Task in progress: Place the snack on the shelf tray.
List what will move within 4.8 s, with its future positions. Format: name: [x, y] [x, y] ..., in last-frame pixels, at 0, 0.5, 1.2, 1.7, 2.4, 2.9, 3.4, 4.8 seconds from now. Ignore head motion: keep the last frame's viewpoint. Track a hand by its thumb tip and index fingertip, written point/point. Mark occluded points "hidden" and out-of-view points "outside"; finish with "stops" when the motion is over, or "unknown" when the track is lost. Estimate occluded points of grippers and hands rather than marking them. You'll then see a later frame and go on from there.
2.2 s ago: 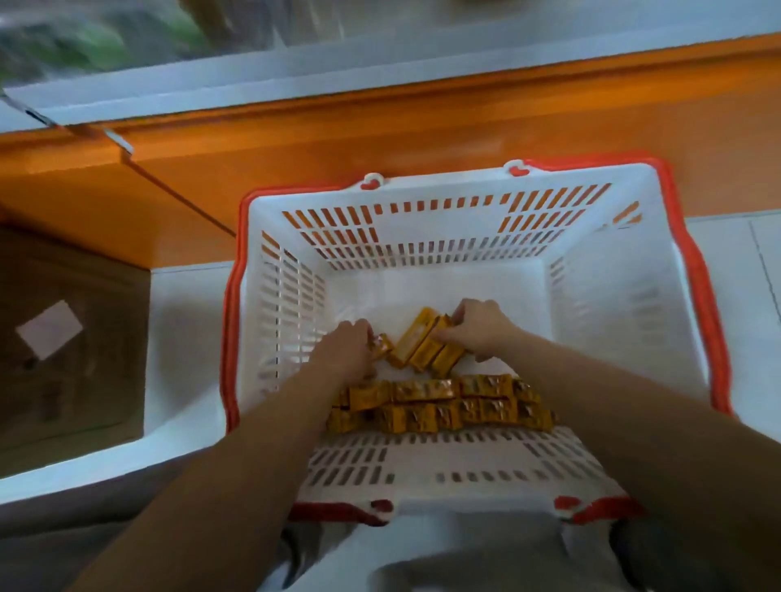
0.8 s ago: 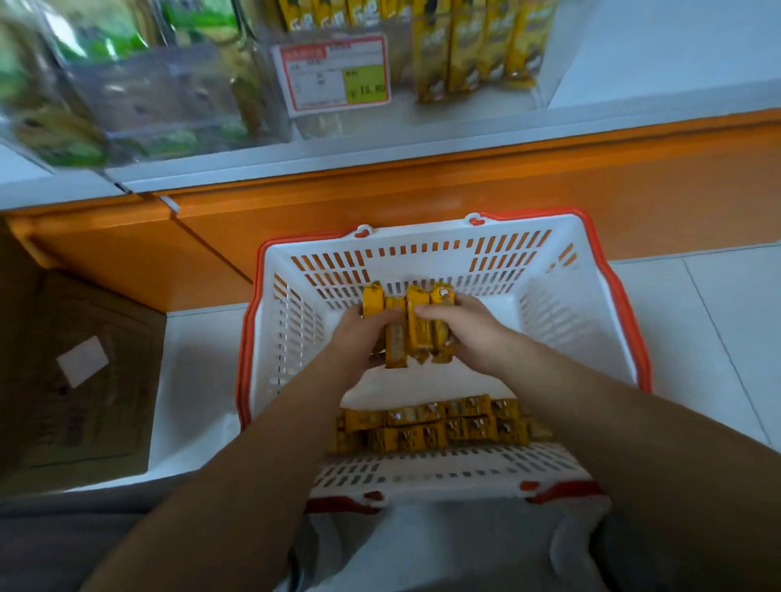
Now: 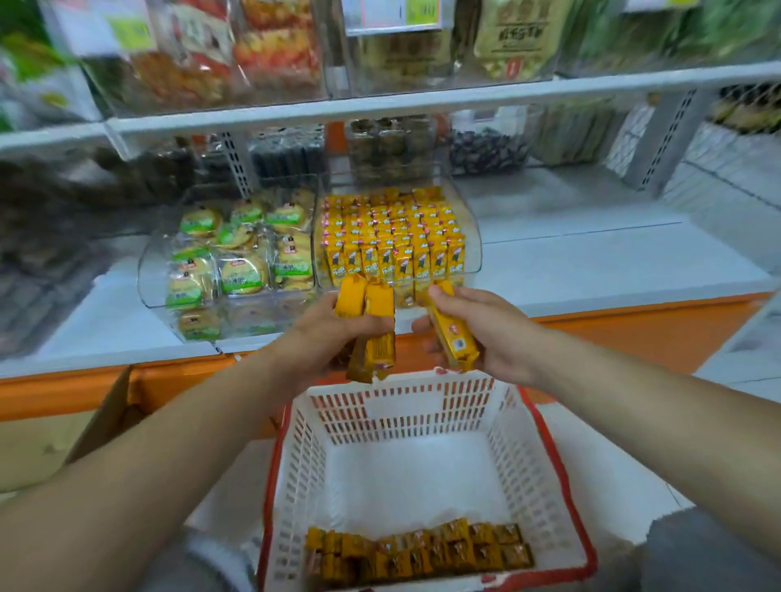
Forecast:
yellow snack bar: [454, 327] [399, 292] [402, 236] [352, 273] [387, 268] hidden hidden hidden
yellow snack bar: [379, 327] [357, 304] [328, 289] [324, 273] [316, 274] [351, 274] [367, 276] [370, 270]
yellow snack bar: [362, 356] [341, 329] [312, 314] [316, 301] [307, 303] [343, 305] [344, 289] [302, 285]
yellow snack bar: [350, 308] [324, 285] [294, 273] [289, 263] [282, 263] [316, 263] [316, 265] [274, 261]
left hand: [400, 331]/[391, 315] [370, 297]/[359, 283] [337, 282]/[326, 271] [331, 262]/[320, 252] [322, 265]/[305, 257] [359, 263]/[349, 257] [360, 268]/[349, 257] [308, 267]/[297, 255]
right hand: [425, 287]/[418, 300] [391, 272]/[386, 269] [411, 224]/[421, 205] [339, 285]/[344, 225] [383, 272]/[384, 252] [360, 269]/[362, 237] [370, 275]/[355, 254] [366, 272]/[363, 251]

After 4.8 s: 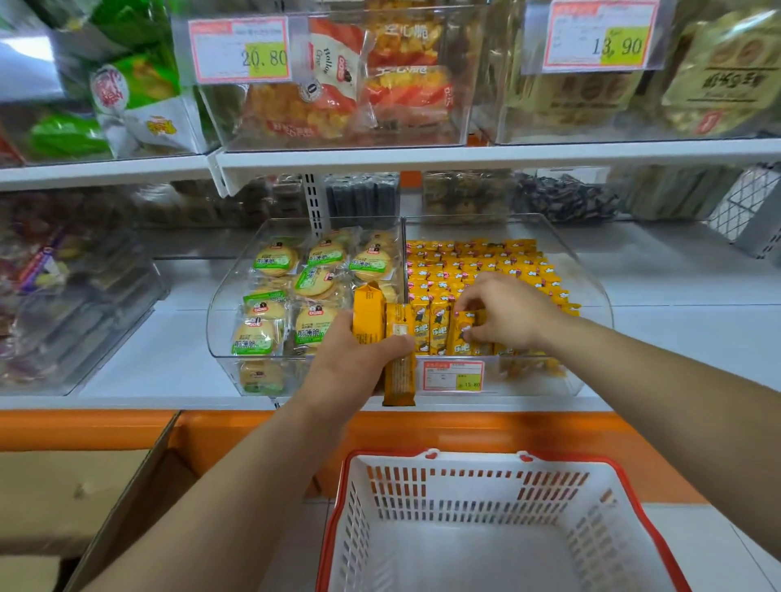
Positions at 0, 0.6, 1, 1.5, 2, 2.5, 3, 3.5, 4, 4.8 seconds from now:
yellow snack bar: [399, 354] [463, 355] [487, 353] [460, 353] [462, 308] [438, 329] [461, 332] hidden hidden hidden
yellow snack bar: [369, 321] [427, 334] [416, 326] [381, 325] [358, 323] [346, 341] [408, 337] [468, 351] [470, 295] [431, 294]
left hand: [409, 333]/[394, 315] [457, 345]/[456, 327] [451, 326]/[444, 322] [427, 336]/[414, 332] [391, 329]/[379, 326] [353, 340]/[354, 308] [429, 351]/[411, 296] [483, 352]/[446, 306] [439, 342]/[415, 314] [431, 354]/[400, 340]
right hand: [457, 335]/[454, 308] [465, 387]/[465, 327] [486, 386]/[488, 347] [487, 357]/[486, 335] [475, 291]/[486, 266] [433, 330]/[430, 305] [456, 308]/[449, 293] [486, 370]/[484, 366] [483, 287]/[492, 259] [432, 290]/[441, 262]

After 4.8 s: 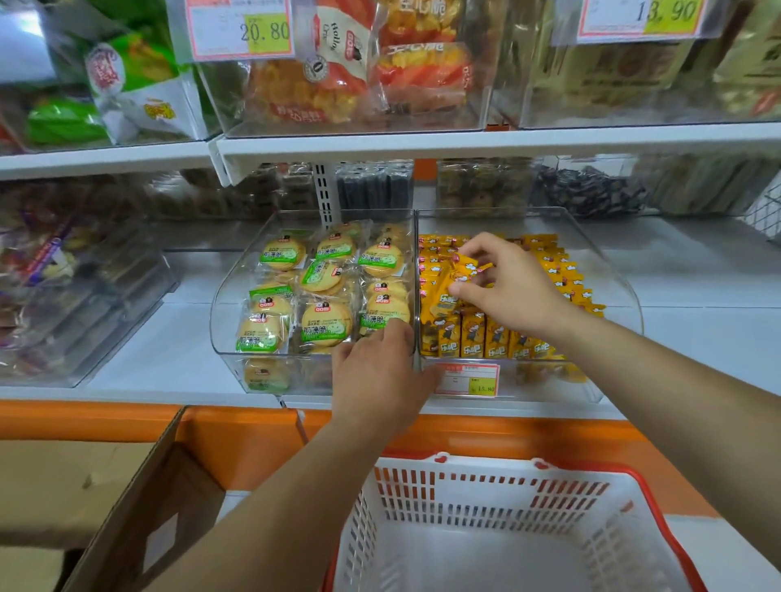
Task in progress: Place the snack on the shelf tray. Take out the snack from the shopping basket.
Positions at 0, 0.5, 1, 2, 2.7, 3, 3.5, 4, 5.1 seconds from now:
yellow snack bar: [444, 292] [454, 284] [431, 331] hidden hidden hidden hidden hidden hidden
yellow snack bar: hidden hidden hidden hidden outside outside outside [504, 549] [618, 311]
yellow snack bar: hidden hidden hidden hidden hidden hidden outside [486, 540] [517, 389]
yellow snack bar: hidden hidden hidden hidden outside outside [457, 585] [474, 557] [499, 384]
yellow snack bar: hidden hidden hidden hidden hidden outside outside [456, 551] [486, 364]
left hand: [443, 356]/[410, 340] [441, 355]/[410, 341] [444, 357]/[411, 344] outside outside outside [463, 570]/[440, 564] [476, 531]/[467, 512] [532, 361]/[514, 325]
right hand: [445, 288]/[455, 258] [455, 279]/[469, 258] [421, 332]/[423, 301] outside outside outside outside/[472, 572] [500, 542]/[482, 531] [610, 319]/[641, 277]

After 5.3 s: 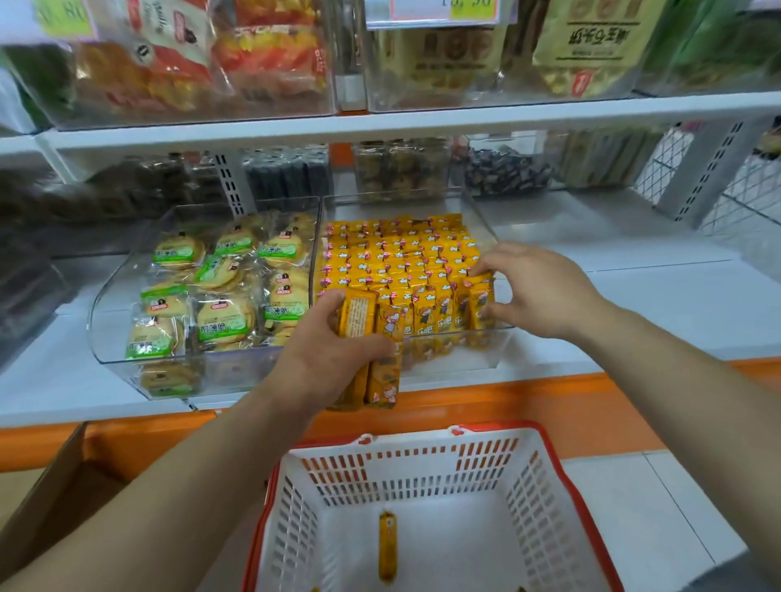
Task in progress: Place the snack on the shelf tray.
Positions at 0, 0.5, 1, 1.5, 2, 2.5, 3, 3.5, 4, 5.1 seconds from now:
yellow snack bar: [477, 308] [487, 324] stops
yellow snack bar: [386, 360] [404, 360] [478, 301] [461, 324] hidden hidden hidden [464, 328] stops
yellow snack bar: [364, 364] [376, 362] [386, 361] [383, 363] [399, 358] [429, 332] [434, 336] [453, 275] [443, 328] hidden
yellow snack bar: [353, 345] [362, 350] [368, 351] [362, 358] [365, 357] [379, 366] [377, 365] [355, 358] [357, 355] [407, 311]
left hand: [396, 337]/[380, 307] [409, 340]/[395, 314] [413, 334]/[393, 310] [391, 346]/[386, 323] [402, 340]/[402, 325] [414, 344]/[424, 328] [424, 348]/[417, 327] [403, 333]/[372, 314] [380, 328]/[379, 311] [407, 319]/[401, 296]
right hand: [481, 310]/[471, 273] [451, 300]/[443, 277] [474, 313]/[474, 250] [460, 317]/[438, 291] [411, 314]/[400, 298] [447, 310]/[426, 276] [440, 301]/[427, 287] [466, 269]/[474, 236] [442, 314]/[436, 299] [423, 290]/[423, 270]

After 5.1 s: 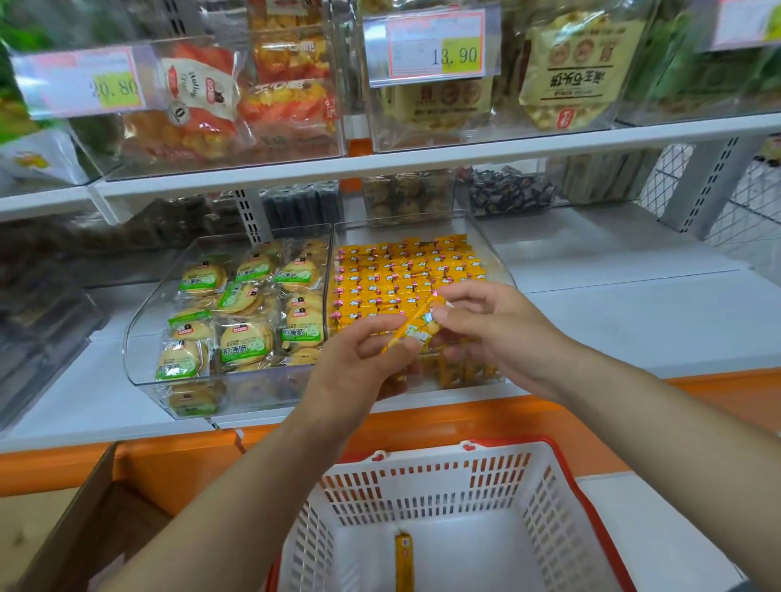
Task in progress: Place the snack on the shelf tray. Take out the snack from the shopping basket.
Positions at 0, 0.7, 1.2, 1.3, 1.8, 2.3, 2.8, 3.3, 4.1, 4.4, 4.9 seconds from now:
yellow snack bar: [415, 330] [433, 348] [432, 356] [432, 356] hidden hidden hidden hidden hidden hidden hidden
yellow snack bar: [404, 562] [404, 562] [404, 562] [404, 562] [406, 558] outside outside [422, 577] [411, 565] [406, 515] [402, 428]
yellow snack bar: hidden hidden outside outside outside outside outside [482, 553] [478, 582] [469, 550] [510, 491]
yellow snack bar: hidden hidden hidden hidden hidden hidden outside [454, 573] [452, 568] [444, 523] [463, 436]
yellow snack bar: hidden hidden hidden hidden hidden hidden hidden outside outside [425, 551] [438, 473]
left hand: [414, 337]/[408, 316] [394, 362]/[395, 349] [420, 515]/[415, 494] [412, 540]/[405, 524] [424, 585]/[389, 553] outside outside [427, 575]/[418, 571] [427, 577]/[404, 563] [422, 529]/[417, 517] [430, 455]/[428, 442]
right hand: [428, 310]/[428, 291] [429, 340]/[426, 334] [454, 475]/[456, 471] [464, 521]/[464, 517] outside outside outside [464, 554]/[479, 557] [452, 582]/[465, 579] [440, 533]/[437, 522] [438, 479]/[438, 444]

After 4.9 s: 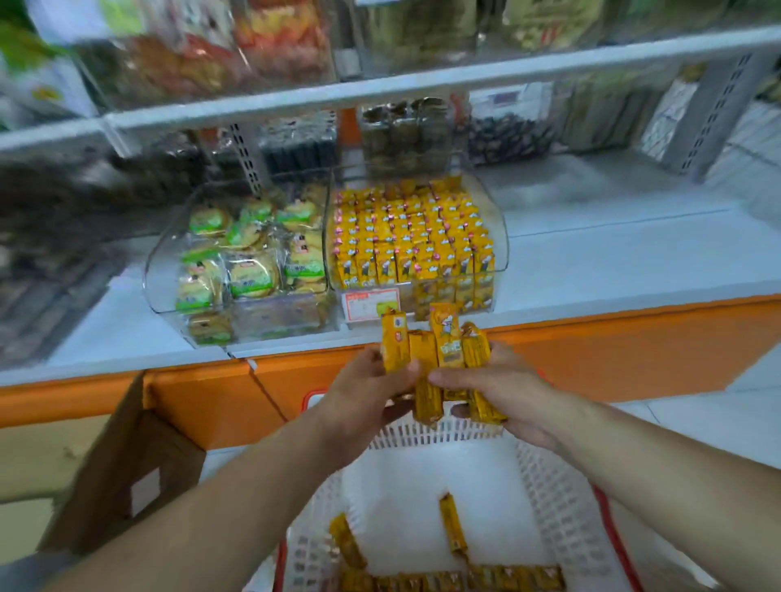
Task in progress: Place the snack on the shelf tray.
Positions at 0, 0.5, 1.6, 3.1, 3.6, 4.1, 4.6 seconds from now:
yellow snack bar: [395, 347] [359, 290] [320, 278] [320, 262] [297, 270] [275, 277] [297, 282]
yellow snack bar: [481, 376] [465, 314] [419, 284] hidden hidden hidden hidden
yellow snack bar: [448, 349] [428, 293] [360, 304] [369, 287] [380, 246] [386, 275] [393, 273]
yellow snack bar: [425, 376] [400, 313] [345, 310] [346, 284] [335, 291] [313, 298] [333, 304]
left hand: [419, 365]/[418, 358] [410, 305]/[406, 295] [371, 283]/[366, 288] [361, 254]/[371, 271] [340, 284]/[340, 278] [318, 287]/[318, 283] [333, 299]/[338, 294]
right hand: [425, 382]/[427, 358] [428, 294]/[419, 290] [422, 263]/[419, 266] [356, 292]/[366, 244] [377, 240]/[395, 210] [382, 279]/[376, 257] [383, 265]/[378, 248]

